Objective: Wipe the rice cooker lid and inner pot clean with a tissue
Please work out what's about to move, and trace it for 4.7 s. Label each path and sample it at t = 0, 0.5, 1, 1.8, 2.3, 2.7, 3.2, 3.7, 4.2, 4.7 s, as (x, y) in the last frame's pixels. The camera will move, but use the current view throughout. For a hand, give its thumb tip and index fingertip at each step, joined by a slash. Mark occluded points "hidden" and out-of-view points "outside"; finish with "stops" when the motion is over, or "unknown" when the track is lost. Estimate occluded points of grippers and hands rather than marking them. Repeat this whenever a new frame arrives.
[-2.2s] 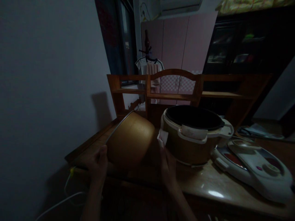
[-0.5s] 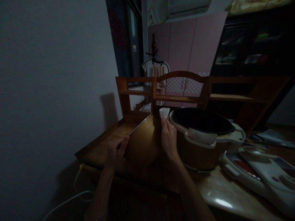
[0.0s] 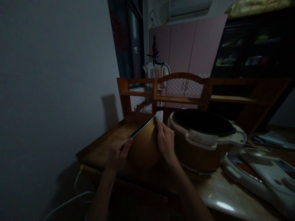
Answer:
golden inner pot: (146, 145) (143, 145) (146, 134) (147, 132) (146, 133) (140, 137) (135, 137) (136, 140) (140, 134) (133, 142)
white tissue: (159, 117) (156, 117) (140, 125) (136, 140) (139, 142) (150, 141) (153, 126) (149, 134) (132, 143) (163, 126)
left hand: (131, 140)/(125, 153) (131, 135)/(125, 148) (128, 131)/(128, 140) (127, 131)/(126, 140) (128, 129)/(125, 139) (123, 128)/(120, 139) (117, 130)/(112, 142) (115, 131)/(116, 139) (135, 116)/(131, 122) (129, 119)/(129, 122)
right hand: (161, 123)/(154, 125) (155, 127)/(150, 120) (140, 142)/(133, 130) (143, 156)/(133, 148) (148, 157)/(137, 148) (158, 155)/(149, 145) (155, 141)/(151, 130) (152, 151)/(147, 138) (133, 165)/(128, 151) (164, 130)/(157, 135)

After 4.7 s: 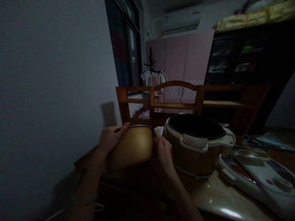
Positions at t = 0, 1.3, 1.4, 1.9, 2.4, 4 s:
white tissue: (159, 131) (158, 134) (158, 134) (159, 135) (156, 135) (140, 142)
left hand: (127, 126)/(128, 128) (127, 126)/(129, 127) (128, 126)/(129, 127) (130, 126)/(131, 128) (130, 126)/(131, 127) (133, 123)/(131, 129)
right hand: (160, 135)/(154, 140) (157, 137)/(152, 141) (157, 138)/(152, 141) (158, 138)/(154, 142) (153, 145)/(152, 134) (149, 155)/(139, 148)

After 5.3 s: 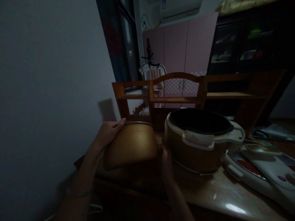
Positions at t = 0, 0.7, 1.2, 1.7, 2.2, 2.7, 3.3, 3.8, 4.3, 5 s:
golden inner pot: (131, 145) (131, 144) (130, 142) (131, 139) (130, 141) (130, 142) (131, 143) stops
white tissue: (160, 149) (154, 130) (134, 132) (132, 150) (153, 145) (158, 155) (157, 156) (162, 148) (165, 158) (170, 174)
left hand: (126, 121)/(119, 133) (132, 119)/(130, 127) (134, 118)/(130, 125) (129, 117)/(125, 127) (128, 117)/(122, 128) (125, 118)/(119, 129) (125, 119)/(118, 131) (130, 119)/(126, 129) (131, 119)/(128, 128) (130, 118)/(128, 127)
right hand: (162, 143)/(157, 147) (154, 139)/(151, 130) (133, 149)/(128, 138) (144, 166)/(132, 156) (159, 158)/(153, 149) (159, 156)/(156, 157) (162, 153)/(156, 156) (165, 152)/(159, 153) unknown

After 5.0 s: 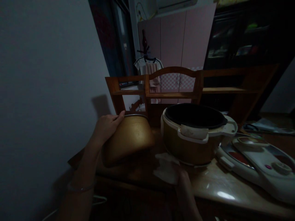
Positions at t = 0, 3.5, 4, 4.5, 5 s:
golden inner pot: (128, 139) (124, 151) (130, 142) (129, 147) (127, 147)
white tissue: (166, 168) (169, 167) (161, 150) (152, 132) (143, 114)
left hand: (125, 114)/(123, 123) (152, 146)/(147, 152) (117, 142)/(115, 143) (110, 150)/(109, 146) (107, 149)/(107, 146)
right hand: (173, 162)/(168, 162) (173, 173)/(173, 164) unknown

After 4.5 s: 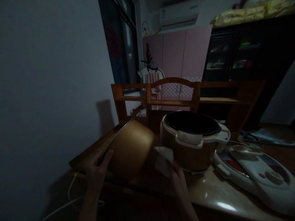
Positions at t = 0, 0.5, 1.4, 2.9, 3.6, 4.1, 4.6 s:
white tissue: (152, 136) (145, 119) (144, 120) (139, 133) (142, 131) (144, 131) (156, 118)
left hand: (112, 151)/(111, 148) (110, 151)/(109, 148) (115, 153)/(116, 155) (119, 150)/(118, 150) (119, 151)/(118, 153) stops

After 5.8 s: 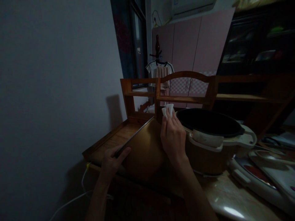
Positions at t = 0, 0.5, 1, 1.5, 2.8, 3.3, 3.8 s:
golden inner pot: (144, 151) (144, 151) (142, 150) (140, 149) (135, 143) stops
white tissue: (168, 110) (158, 120) (145, 137) hidden (160, 119) (159, 122) hidden
left hand: (130, 148)/(129, 152) (130, 148)/(128, 155) (128, 145)/(127, 148) (125, 145)/(125, 146) (118, 140)/(118, 139) (122, 142)/(122, 144) (121, 139)/(122, 138)
right hand: (166, 120)/(164, 110) (160, 123)/(154, 132) (151, 148)/(140, 140) unknown

